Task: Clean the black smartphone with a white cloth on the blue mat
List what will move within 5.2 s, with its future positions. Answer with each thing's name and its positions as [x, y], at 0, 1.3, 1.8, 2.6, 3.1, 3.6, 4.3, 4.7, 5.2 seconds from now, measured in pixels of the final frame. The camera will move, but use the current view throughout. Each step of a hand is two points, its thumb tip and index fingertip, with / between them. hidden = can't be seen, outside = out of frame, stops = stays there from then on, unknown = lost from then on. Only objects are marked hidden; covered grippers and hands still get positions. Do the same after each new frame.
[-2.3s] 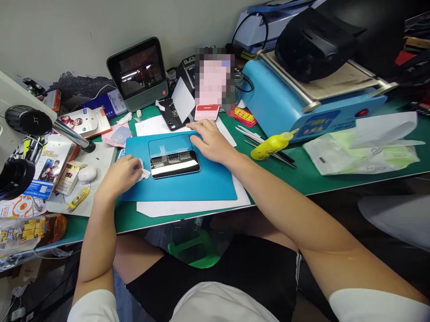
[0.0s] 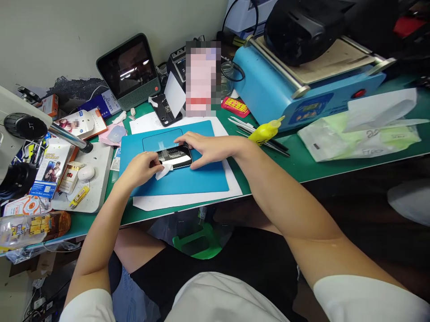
small white cloth: [163, 170] [166, 153] [146, 154] [162, 168] [187, 160] [188, 155] [178, 141] [164, 151] [146, 156]
left hand: [162, 167]/[156, 170] [161, 148]/[160, 152] [142, 152]/[141, 158] [159, 168]/[155, 173] [184, 158]/[182, 162] [182, 146]/[184, 150] [177, 142]/[178, 147] [161, 149]/[157, 154] [146, 154]/[140, 159]
right hand: [190, 170]/[171, 145] [189, 166]/[168, 134] [189, 167]/[168, 138] [189, 167]/[168, 138] [189, 166]/[167, 139] [189, 165]/[168, 131] [187, 166]/[167, 136] stops

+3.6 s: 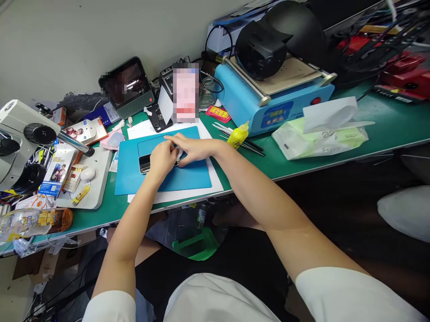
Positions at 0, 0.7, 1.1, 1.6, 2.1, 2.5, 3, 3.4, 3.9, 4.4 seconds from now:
small white cloth: [179, 157] [170, 145] [157, 154] [142, 159] [142, 164] [143, 168] [174, 162] [175, 156] [178, 148] [151, 157]
left hand: [174, 150]/[175, 153] [169, 146]/[170, 150] [155, 152]/[151, 157] [141, 157]/[136, 162] [141, 164]/[136, 169] [142, 168]/[137, 173] [169, 162]/[167, 166] [175, 150]/[177, 152] [174, 147]/[175, 149] [149, 155]/[144, 159]

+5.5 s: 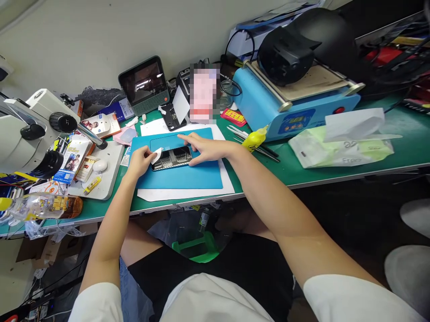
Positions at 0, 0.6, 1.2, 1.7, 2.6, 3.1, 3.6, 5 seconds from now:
small white cloth: [157, 155] [156, 166] [193, 160] [192, 149] [153, 157] [161, 169] [186, 157] [156, 159]
left hand: [155, 154]/[151, 159] [154, 166]/[150, 171] [190, 159]/[188, 164] [189, 150]/[190, 153] [151, 157]/[147, 164] [158, 170]/[154, 174] [182, 156]/[181, 158] [155, 159]/[150, 162]

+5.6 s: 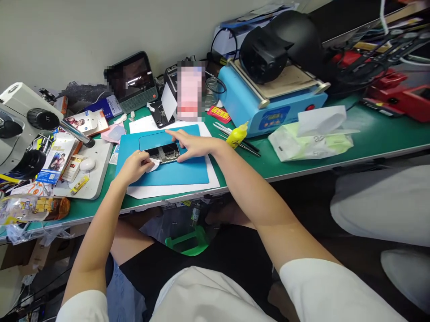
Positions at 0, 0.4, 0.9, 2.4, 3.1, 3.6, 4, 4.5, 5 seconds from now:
small white cloth: [153, 164] [178, 155] [179, 150] [142, 160] [169, 160] [179, 153] [174, 146] [166, 147] [143, 153]
left hand: [153, 164]/[146, 169] [175, 156]/[171, 158] [176, 149]/[173, 151] [141, 161]/[137, 166] [168, 159]/[162, 162] [176, 152]/[173, 155] [172, 145]/[169, 147] [165, 146]/[162, 148] [143, 153]/[137, 156]

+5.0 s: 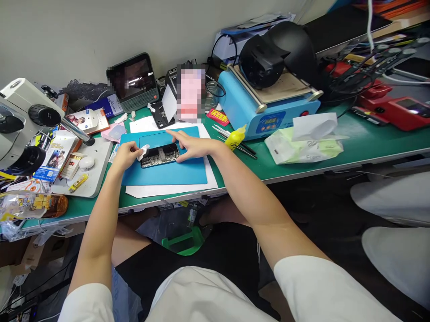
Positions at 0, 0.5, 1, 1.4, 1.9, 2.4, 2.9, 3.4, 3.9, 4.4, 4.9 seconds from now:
small white cloth: [142, 152] [142, 160] [142, 165] [160, 161] [179, 155] [176, 143] [148, 153] [150, 168] [128, 159] hidden hidden
left hand: [142, 151]/[137, 154] [142, 160]/[136, 165] [143, 164]/[138, 169] [158, 161]/[152, 165] [175, 155]/[171, 158] [172, 144]/[170, 146] [148, 153]/[144, 157] [148, 169]/[143, 173] [124, 157]/[127, 155] [135, 144]/[142, 144] [136, 139]/[137, 135]
right hand: [176, 161]/[163, 130] [177, 162]/[164, 130] [178, 162]/[163, 131] [174, 157]/[163, 132] [179, 125]/[170, 123] [179, 127]/[170, 125] [173, 145]/[169, 146] [175, 147]/[170, 149] [182, 136]/[176, 133] [180, 138]/[172, 136] [175, 135]/[170, 135]

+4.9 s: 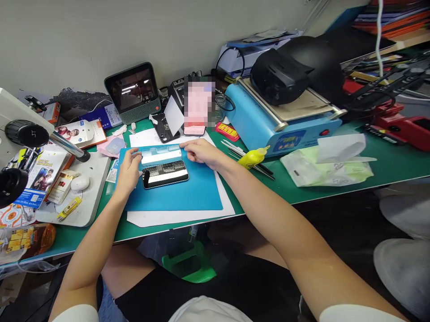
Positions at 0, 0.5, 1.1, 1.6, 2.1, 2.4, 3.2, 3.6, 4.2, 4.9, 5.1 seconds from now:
clear glass screen protector: [161, 153] [162, 159] [161, 161] [162, 163] [160, 162] [161, 165] [165, 171] stops
left hand: [138, 156]/[138, 150] [137, 153]/[144, 160] [140, 161]/[147, 170] [149, 170]/[153, 156] [155, 177]/[152, 155] [154, 182]/[153, 156] [157, 186]/[159, 162] stops
right hand: [182, 151]/[176, 150] [179, 147]/[181, 148] [175, 152]/[177, 155] [177, 159]/[176, 160] [176, 164]/[166, 147] [177, 173]/[166, 148] [182, 184]/[171, 163] stops

